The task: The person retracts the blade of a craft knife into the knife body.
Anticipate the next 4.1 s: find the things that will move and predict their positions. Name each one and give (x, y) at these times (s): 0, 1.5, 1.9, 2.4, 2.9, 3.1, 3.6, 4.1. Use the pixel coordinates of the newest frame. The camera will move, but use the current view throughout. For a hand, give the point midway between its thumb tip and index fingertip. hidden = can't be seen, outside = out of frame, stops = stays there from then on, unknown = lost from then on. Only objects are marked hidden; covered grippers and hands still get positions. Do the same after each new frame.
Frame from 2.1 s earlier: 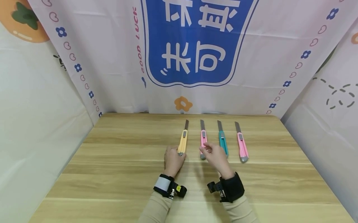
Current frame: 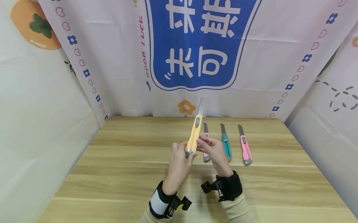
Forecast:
yellow craft knife: (194, 135) (199, 139) (201, 144) (202, 152) (203, 154) stops
left hand: (187, 149) (192, 158) (195, 165) (194, 171) (195, 174) stops

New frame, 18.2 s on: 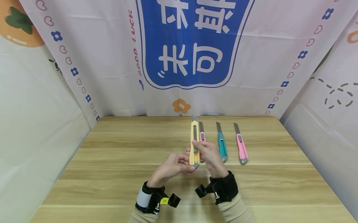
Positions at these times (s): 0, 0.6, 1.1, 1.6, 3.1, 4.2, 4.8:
left hand: (190, 166) (189, 165) (188, 165) (189, 164) (189, 160) stops

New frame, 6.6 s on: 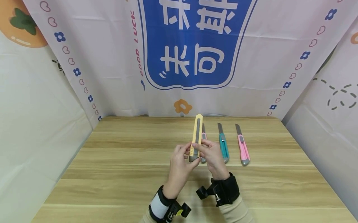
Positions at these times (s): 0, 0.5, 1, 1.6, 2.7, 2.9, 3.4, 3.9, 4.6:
yellow craft knife: (196, 138) (194, 139) (192, 139) (185, 141) (183, 146) stops
left hand: (191, 151) (188, 152) (187, 153) (180, 153) (179, 157) (179, 157) (178, 158) (178, 158) (173, 146)
right hand: (189, 141) (186, 144) (191, 140) (197, 137) (202, 134) stops

